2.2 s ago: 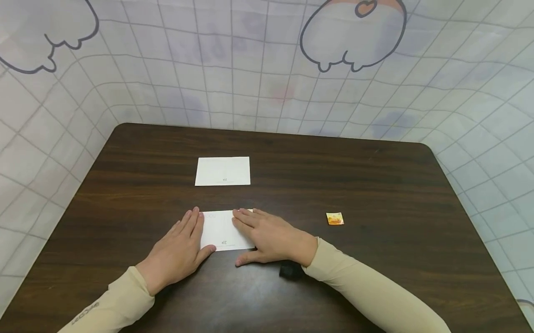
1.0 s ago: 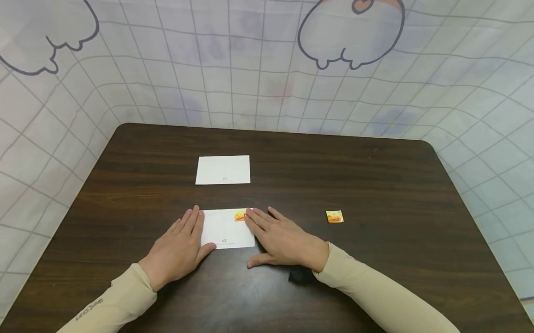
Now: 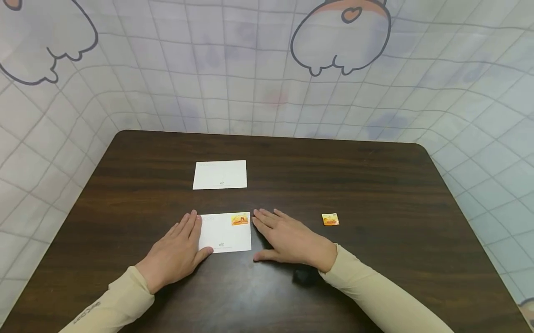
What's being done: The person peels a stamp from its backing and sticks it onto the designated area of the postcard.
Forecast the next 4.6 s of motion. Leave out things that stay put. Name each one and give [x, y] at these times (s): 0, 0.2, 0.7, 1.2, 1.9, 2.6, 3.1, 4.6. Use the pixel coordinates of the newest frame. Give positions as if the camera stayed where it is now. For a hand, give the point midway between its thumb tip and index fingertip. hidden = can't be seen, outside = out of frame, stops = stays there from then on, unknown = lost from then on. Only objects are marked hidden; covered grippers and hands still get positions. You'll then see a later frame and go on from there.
right hand: [253, 236] [264, 230] [287, 215] [315, 206] [338, 199] [337, 206] [334, 212] [330, 218]

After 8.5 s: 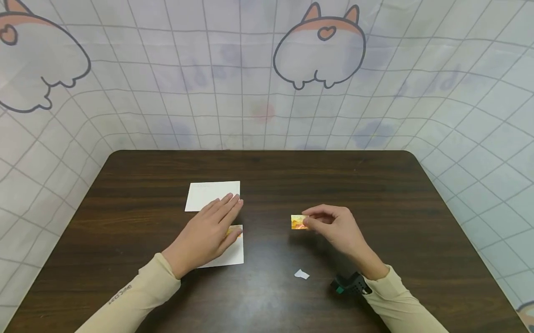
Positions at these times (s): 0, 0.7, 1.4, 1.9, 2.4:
yellow-orange postage stamp: [300, 222] [287, 232] [285, 233] [286, 235] [288, 235]
left hand: [242, 215] [269, 229] [273, 236] [276, 236] [278, 235]
right hand: [300, 217] [289, 226] [284, 226] [286, 226] [291, 221]

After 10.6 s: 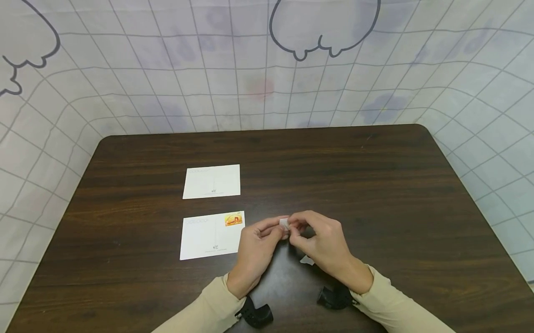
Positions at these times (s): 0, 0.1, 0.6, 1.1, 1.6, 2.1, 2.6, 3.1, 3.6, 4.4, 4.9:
yellow-orange postage stamp: [284, 224] [284, 224] [283, 224] [284, 222] [283, 221] [282, 220] [281, 219] [278, 215] [274, 213] [271, 217] [272, 218]
small white backing paper piece: hidden hidden hidden hidden [289, 224] [288, 222] [291, 220] [293, 220] [292, 230] [300, 243] [298, 243]
left hand: [285, 220] [285, 219] [285, 219] [284, 219] [282, 218] [280, 216] [279, 215] [275, 212] [270, 210] [268, 215] [269, 216]
right hand: [291, 222] [291, 222] [287, 229] [286, 226] [290, 224] [292, 221] [295, 219] [296, 217] [296, 224] [301, 232] [305, 224]

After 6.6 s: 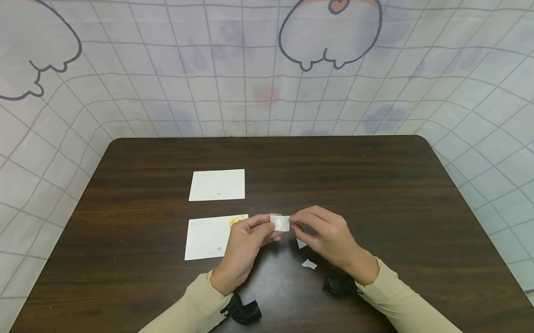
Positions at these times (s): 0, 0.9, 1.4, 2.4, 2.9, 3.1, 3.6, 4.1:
yellow-orange postage stamp: [279, 223] [278, 226] [278, 224] [280, 207] [270, 193] [267, 185] [251, 170] [239, 171]
left hand: [276, 219] [275, 223] [274, 219] [223, 181] [201, 179] [197, 182] [197, 190] [200, 194]
right hand: [290, 221] [285, 229] [285, 225] [287, 204] [275, 192] [272, 184] [256, 169] [243, 169]

